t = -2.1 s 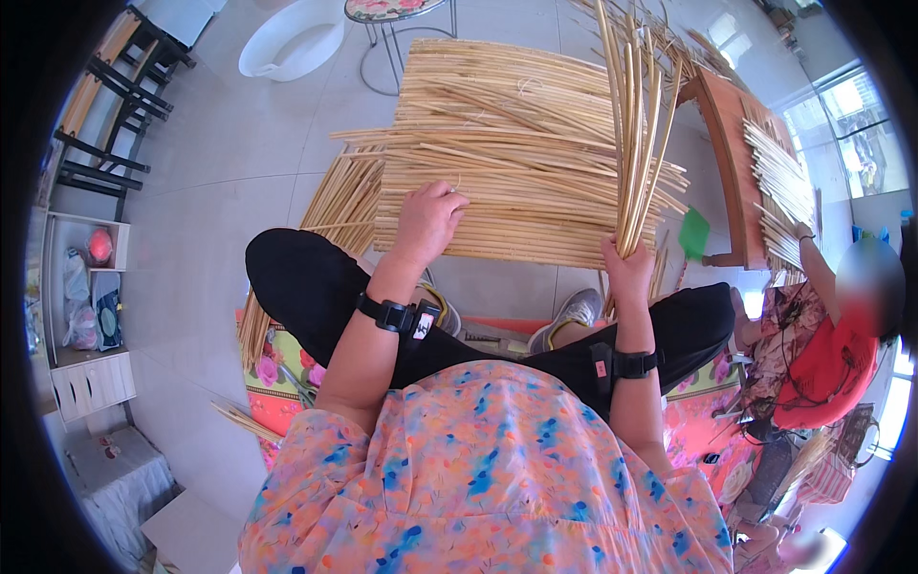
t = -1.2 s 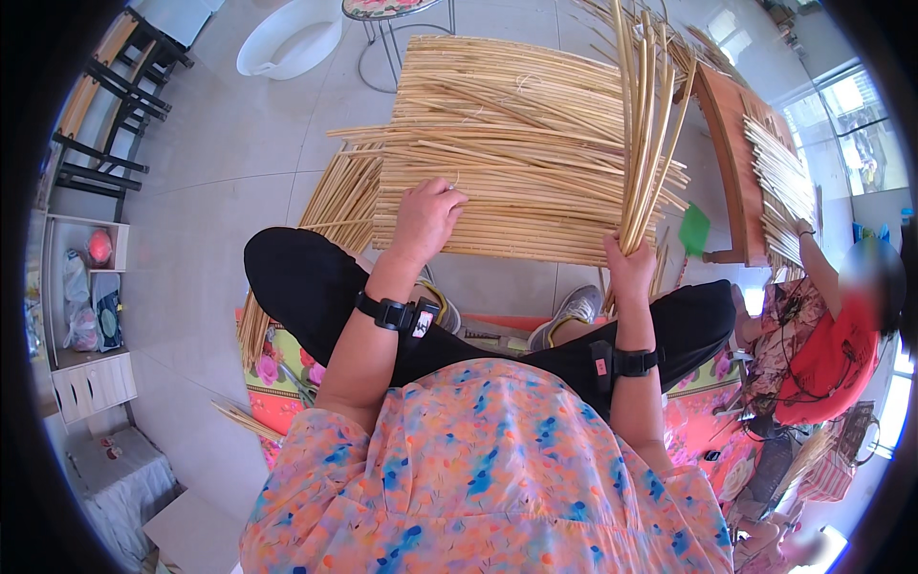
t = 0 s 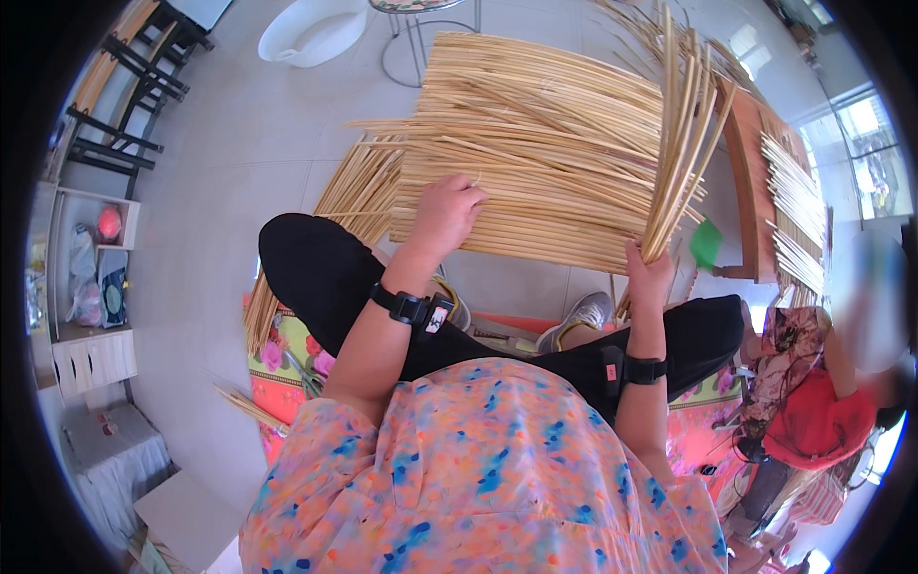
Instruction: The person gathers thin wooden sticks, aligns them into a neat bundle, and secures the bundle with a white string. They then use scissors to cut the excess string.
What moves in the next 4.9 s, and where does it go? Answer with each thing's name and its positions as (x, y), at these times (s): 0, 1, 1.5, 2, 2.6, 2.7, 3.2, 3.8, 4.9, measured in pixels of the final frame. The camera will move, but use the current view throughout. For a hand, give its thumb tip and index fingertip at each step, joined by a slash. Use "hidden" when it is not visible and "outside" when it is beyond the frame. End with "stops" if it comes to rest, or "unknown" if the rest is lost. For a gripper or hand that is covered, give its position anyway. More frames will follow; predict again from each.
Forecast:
bundle of thin wooden sticks: (680, 146) (674, 144) (671, 147) (679, 144) (682, 143) (682, 146) (675, 153) (554, 159) (606, 149)
right hand: (628, 243)/(633, 246) (626, 243)/(632, 246) (625, 243)/(631, 246) (628, 243)/(634, 247) (630, 242)/(634, 246) (631, 243)/(636, 246) (628, 243)/(634, 246) (602, 253)/(613, 242) (619, 246)/(629, 243)

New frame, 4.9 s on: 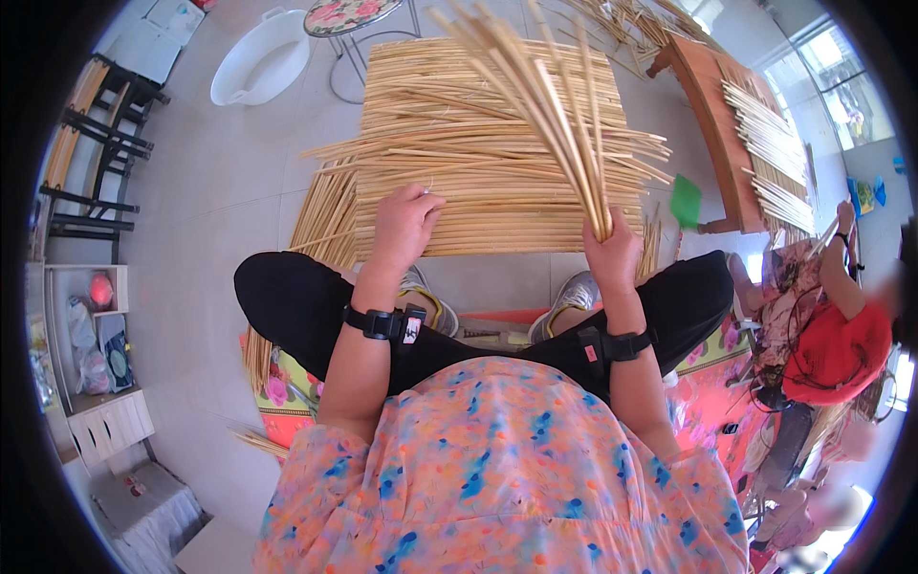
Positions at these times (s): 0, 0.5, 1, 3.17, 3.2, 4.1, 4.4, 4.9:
bundle of thin wooden sticks: (556, 126) (576, 114) (580, 113) (633, 117) (635, 116) (626, 100) (589, 100) (486, 108)
white string: (429, 185) (430, 183) (432, 183) hidden hidden (346, 105) (325, 124) (320, 132)
left hand: (435, 212)/(440, 202) (440, 215)/(444, 207) (440, 214)/(443, 206) (493, 73)/(493, 66) (492, 74)/(491, 68) (287, 79)/(290, 79) (266, 117)/(271, 116) (261, 130)/(265, 130)
right hand: (589, 222)/(598, 217) (592, 219)/(604, 218) (593, 216)/(606, 219) (609, 215)/(621, 222) (610, 214)/(621, 222) (606, 207)/(616, 209) (597, 209)/(610, 203) (569, 167)/(582, 150)

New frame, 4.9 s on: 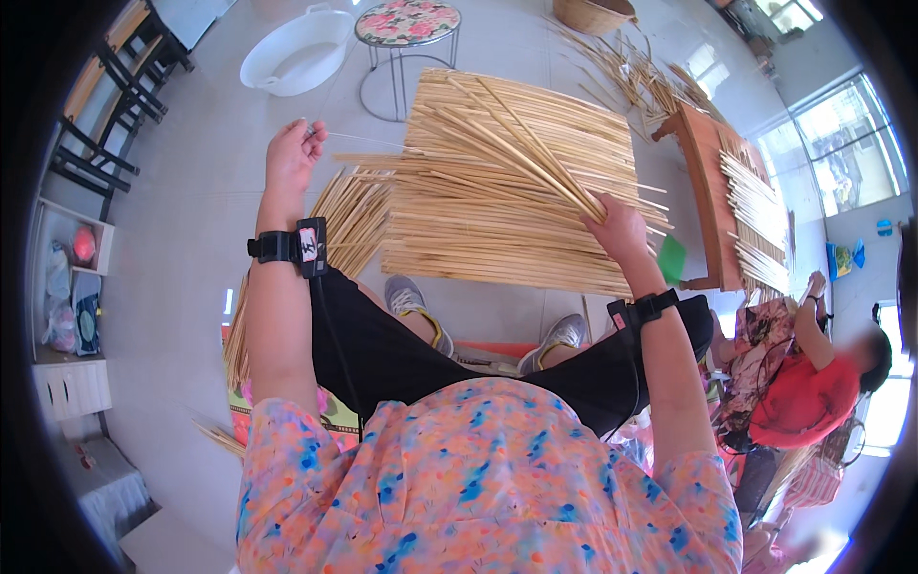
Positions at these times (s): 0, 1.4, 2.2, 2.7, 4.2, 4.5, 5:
bundle of thin wooden sticks: (519, 151) (517, 120) (513, 122) (517, 114) stops
left hand: (302, 120)/(305, 121) (322, 111)/(325, 114) (320, 115)/(323, 117) (323, 111)/(326, 114) (310, 117)/(311, 118) (304, 121)/(306, 123) (294, 122)/(294, 123)
right hand: (583, 216)/(596, 202) (584, 154)/(580, 136) (568, 159)/(569, 153) (562, 159)/(564, 143) (541, 342)/(538, 319) (526, 292)/(524, 256) (527, 291)/(533, 242)

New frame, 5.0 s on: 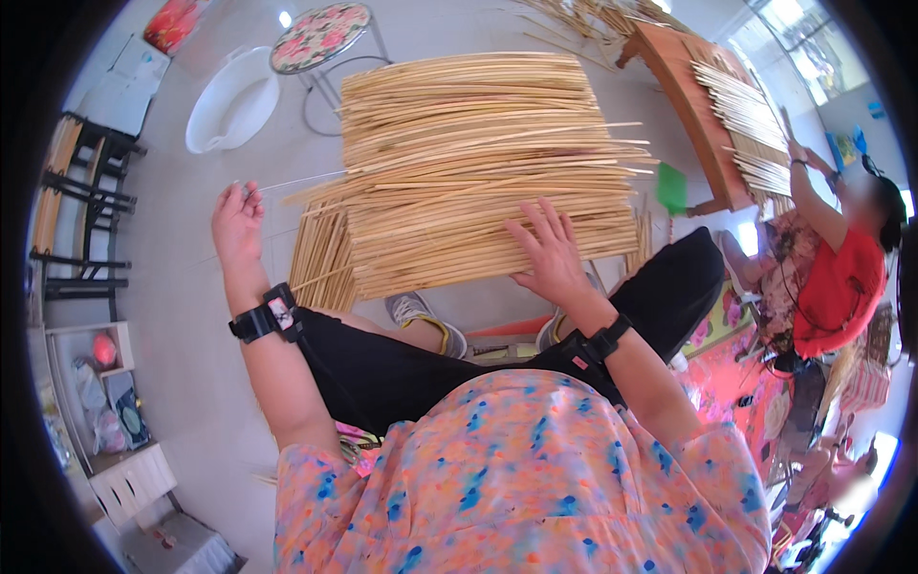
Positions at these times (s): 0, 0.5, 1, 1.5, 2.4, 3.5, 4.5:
white string: (298, 181) (300, 181) (304, 180) (303, 181) (311, 215) (268, 216) (269, 232)
left hand: (235, 185)/(237, 184) (239, 180)/(243, 181) (242, 178)/(245, 179) (240, 179)/(244, 178) (283, 243)/(281, 245) (178, 226)/(184, 216) (186, 249)/(191, 244)
right hand: (517, 273)/(507, 222) (519, 273)/(514, 224) (475, 202)/(465, 148) (458, 200)/(441, 157) (457, 178)/(450, 152) (459, 173)/(445, 141) (531, 238)/(522, 226)

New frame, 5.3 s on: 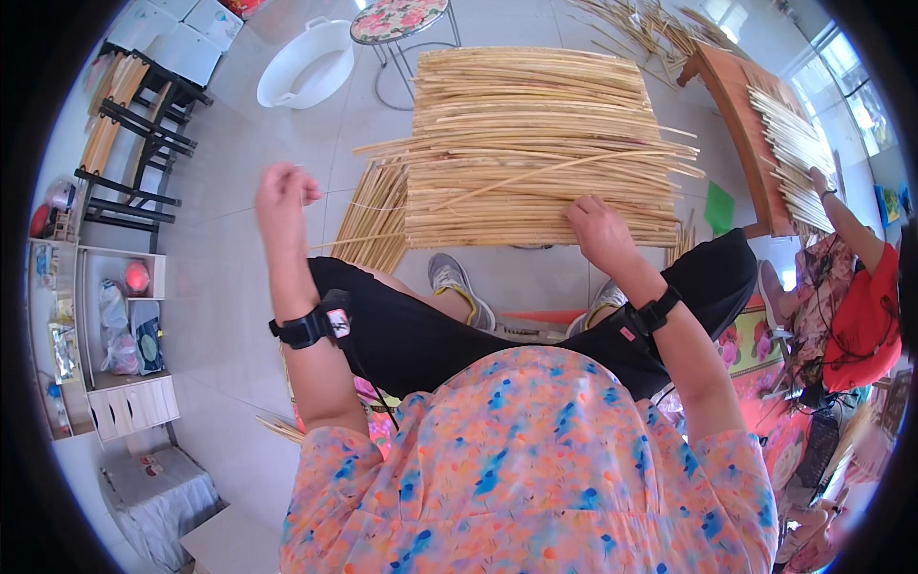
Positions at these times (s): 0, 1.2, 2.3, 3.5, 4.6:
white string: (366, 205) (419, 165) (332, 182) (467, 134) (465, 141)
left hand: (301, 170)/(301, 168) (417, 171)/(417, 161) (264, 152)/(265, 145) (485, 182)/(481, 177) (491, 203)/(491, 188)
right hand: (581, 226)/(568, 218) (576, 222)/(567, 212) (515, 229)/(508, 219) (524, 236)/(512, 225) (529, 230)/(518, 221)

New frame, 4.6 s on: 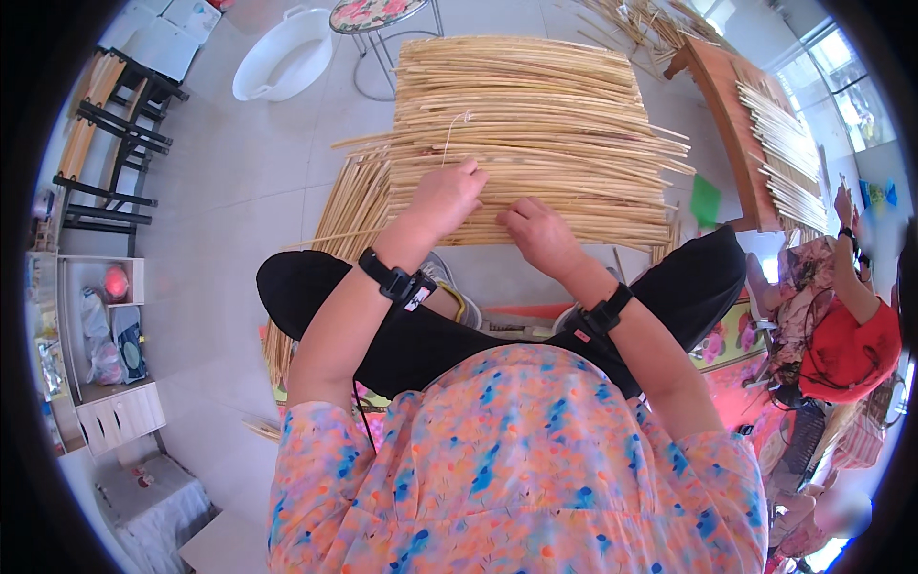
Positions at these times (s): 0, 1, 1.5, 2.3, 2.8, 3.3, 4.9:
left hand: (476, 201)/(476, 185) (459, 212)/(460, 209) (462, 206)/(461, 202) (461, 202)/(460, 199) (426, 174)/(425, 169) (450, 203)/(454, 201) (439, 188)/(439, 187)
right hand: (515, 230)/(504, 221) (514, 223)/(502, 215) (487, 223)/(479, 215) (485, 224)/(479, 215) (481, 225)/(478, 219) (482, 225)/(478, 222) (465, 222)/(469, 219)

